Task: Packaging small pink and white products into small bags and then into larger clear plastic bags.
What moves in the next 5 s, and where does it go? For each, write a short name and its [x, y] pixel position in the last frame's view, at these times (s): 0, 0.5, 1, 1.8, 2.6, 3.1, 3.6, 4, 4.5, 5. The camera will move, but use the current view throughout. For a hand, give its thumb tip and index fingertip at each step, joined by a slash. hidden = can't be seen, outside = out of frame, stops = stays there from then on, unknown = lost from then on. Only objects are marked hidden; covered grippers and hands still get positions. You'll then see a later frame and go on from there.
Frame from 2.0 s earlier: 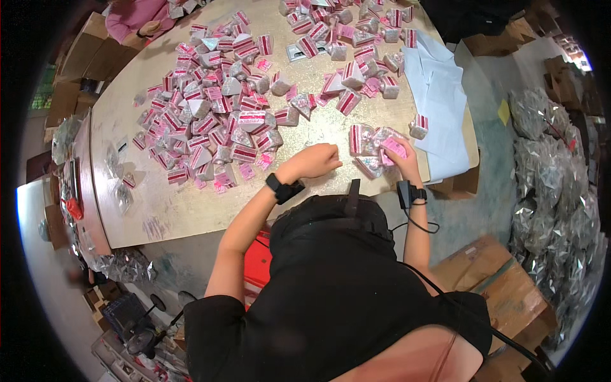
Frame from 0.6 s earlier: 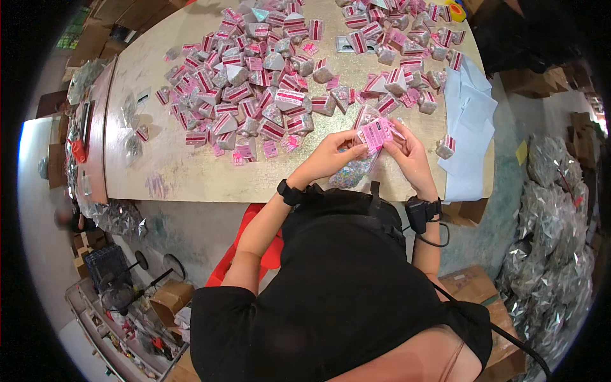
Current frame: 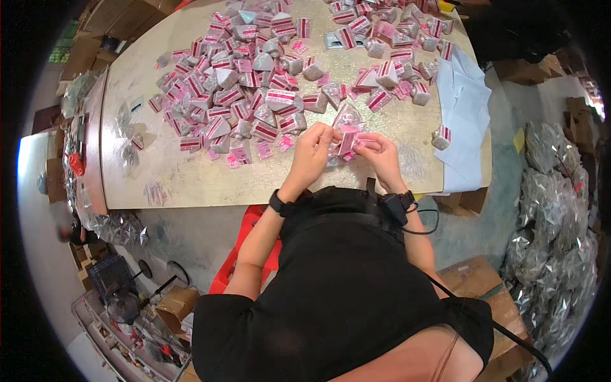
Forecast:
bunch of bagged cake-slice toys: [344, 139] [342, 153] [306, 145] [317, 149] [323, 147] [311, 147] [344, 165] [348, 164] [337, 169] [339, 172]
left hand: [329, 129]/[334, 137] [331, 146]/[335, 140] [325, 165]/[329, 150] [186, 177]/[183, 180] [188, 163]/[178, 163] [228, 179]/[219, 170] [295, 195]/[291, 176] [319, 194]/[311, 182] [316, 196]/[314, 195] [316, 198]/[314, 196]
right hand: [357, 148]/[359, 135] [359, 171]/[357, 167] [342, 149]/[325, 144] [344, 147]/[350, 153] [352, 149]/[349, 142] [367, 153]/[364, 150] [409, 154]/[404, 132] [406, 166]/[402, 145] [391, 166]/[386, 144] [381, 175]/[372, 156]

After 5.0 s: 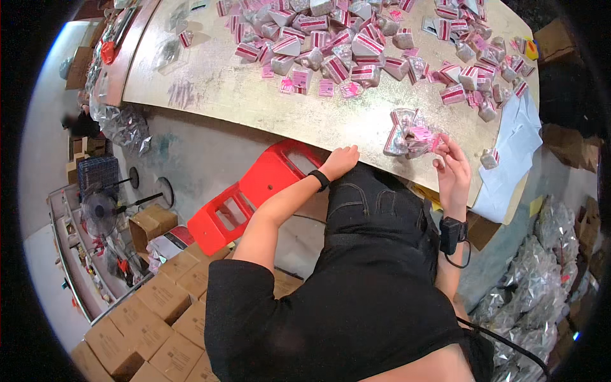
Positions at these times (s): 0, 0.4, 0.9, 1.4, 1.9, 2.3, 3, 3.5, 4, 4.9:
bunch of bagged cake-slice toys: [410, 136] [409, 139] [416, 135] [401, 159] [394, 134] [395, 145] [402, 136] [402, 138] [408, 140] [403, 131]
left hand: [352, 160]/[351, 158] [356, 163]/[355, 159] [358, 159]/[357, 157] [389, 150]/[389, 152] [395, 141]/[399, 144] [388, 137]/[391, 141] [397, 138]/[391, 142] [391, 127]/[392, 132] [400, 145]/[413, 124] [390, 139]/[382, 142]
right hand: [451, 156]/[446, 135] [447, 161]/[444, 141] [440, 160]/[436, 147] [415, 156]/[414, 145] [410, 145]/[408, 136] [404, 142]/[399, 134] [406, 141]/[403, 131] [410, 136]/[409, 135] [409, 139]/[405, 137] [398, 141]/[398, 138]

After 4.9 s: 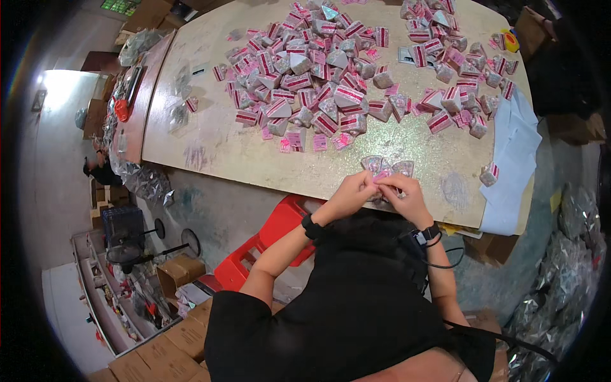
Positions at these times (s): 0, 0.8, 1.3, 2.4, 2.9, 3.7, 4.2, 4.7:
bunch of bagged cake-slice toys: [386, 175] [389, 178] [398, 180] [477, 278] [530, 231] [454, 197] [461, 202] [458, 202]
bagged pink cake-slice toy: [489, 175] [489, 175] [489, 175] [478, 185] [503, 215] [454, 166] [463, 169] [460, 167]
left hand: [375, 185]/[368, 189] [362, 196]/[358, 205] [382, 181]/[381, 191] [477, 183]/[477, 174] [486, 170]/[493, 200] [418, 133]/[453, 141] [432, 132]/[462, 146] [434, 132]/[462, 145]
right hand: [382, 186]/[382, 183] [370, 203]/[369, 198] [405, 187]/[403, 184] [482, 312]/[479, 311] [519, 253]/[524, 254] [467, 186]/[474, 179] [471, 188]/[479, 182] [468, 184]/[474, 176]

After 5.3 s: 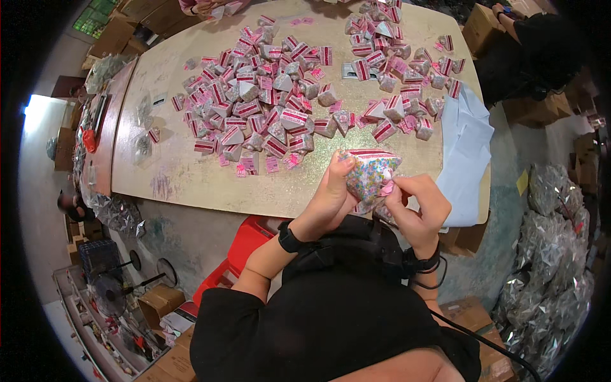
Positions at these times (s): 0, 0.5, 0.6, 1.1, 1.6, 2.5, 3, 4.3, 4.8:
bunch of bagged cake-slice toys: [386, 207] [378, 197] [377, 200] [362, 193] [361, 186] [460, 112] [446, 82] stops
bagged pink cake-slice toy: [369, 175] [357, 159] [360, 164] [342, 154] [342, 148] [465, 52] hidden hidden hidden
bagged pink cake-slice toy: [301, 143] [301, 143] [301, 143] [301, 143] [301, 143] [301, 143] [301, 143] [313, 155] [265, 146]
left hand: [353, 155]/[366, 151] [364, 178]/[342, 149] [365, 189]/[344, 152] [350, 184]/[331, 154] [347, 181]/[322, 146] [318, 202]/[310, 185] [306, 219]/[298, 207] [284, 150]/[288, 141] [221, 140]/[222, 125]
right hand: [395, 188]/[400, 179] [388, 188]/[392, 177] [388, 186]/[399, 172] [373, 184]/[373, 177] [373, 175]/[369, 179] [481, 57]/[479, 66] [342, 165]/[343, 161] [306, 157]/[300, 150] [349, 134]/[352, 124]

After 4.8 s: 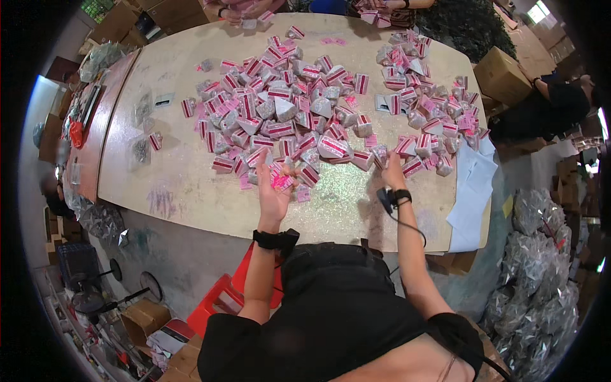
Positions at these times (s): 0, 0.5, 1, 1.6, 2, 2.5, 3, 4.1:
bagged pink cake-slice toy: [380, 156] [384, 168] [353, 225] [333, 219] [316, 201] [320, 205] [330, 206] hidden
bagged pink cake-slice toy: [362, 159] [362, 159] [362, 159] [362, 159] [362, 159] [362, 159] [352, 185] hidden
left hand: [270, 166]/[267, 147] [298, 173]/[276, 149] [364, 234]/[366, 203] [344, 190]/[342, 191] [321, 180]/[321, 173] [311, 186]/[318, 189] [333, 190]/[331, 189] [321, 115]/[325, 122]
right hand: [379, 167]/[382, 157] [384, 174]/[385, 165] [365, 215]/[356, 215] [348, 206]/[343, 195] [368, 159]/[366, 153] [365, 144]/[376, 141] [364, 166]/[369, 163] [329, 140]/[339, 140]

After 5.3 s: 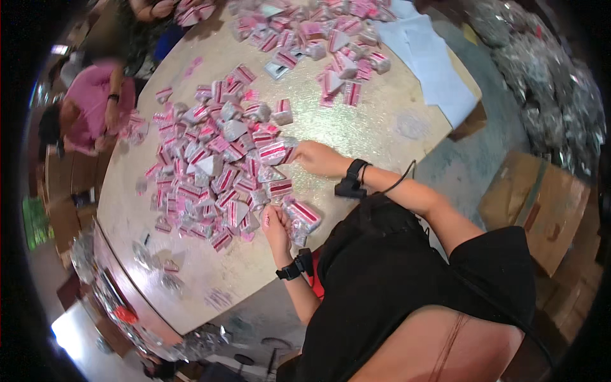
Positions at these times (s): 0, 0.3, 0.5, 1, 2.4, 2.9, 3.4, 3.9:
bagged pink cake-slice toy: [298, 229] [283, 234] [299, 233] [316, 233] [313, 245] [303, 241] [311, 233] [323, 233]
bagged pink cake-slice toy: [304, 214] [284, 223] [303, 225] [317, 234] hidden hidden hidden hidden
bagged pink cake-slice toy: [273, 153] [273, 153] [273, 153] [273, 153] [273, 153] [271, 145] [323, 169] [338, 187]
bagged pink cake-slice toy: [330, 84] [330, 84] [325, 94] [327, 125] [344, 102] stops
left hand: [269, 206]/[277, 213] [265, 214]/[274, 220] [278, 207]/[286, 215] [309, 208]/[312, 213] [266, 225]/[288, 210] [276, 233]/[273, 225] [289, 211]/[288, 204] [297, 195]/[307, 188]
right hand: [306, 163]/[299, 155] [327, 119]/[329, 104] [326, 127]/[327, 124] [331, 152]/[330, 149] [281, 232]/[280, 227] [285, 159]/[271, 151] [324, 148]/[306, 155] [352, 170]/[313, 166]

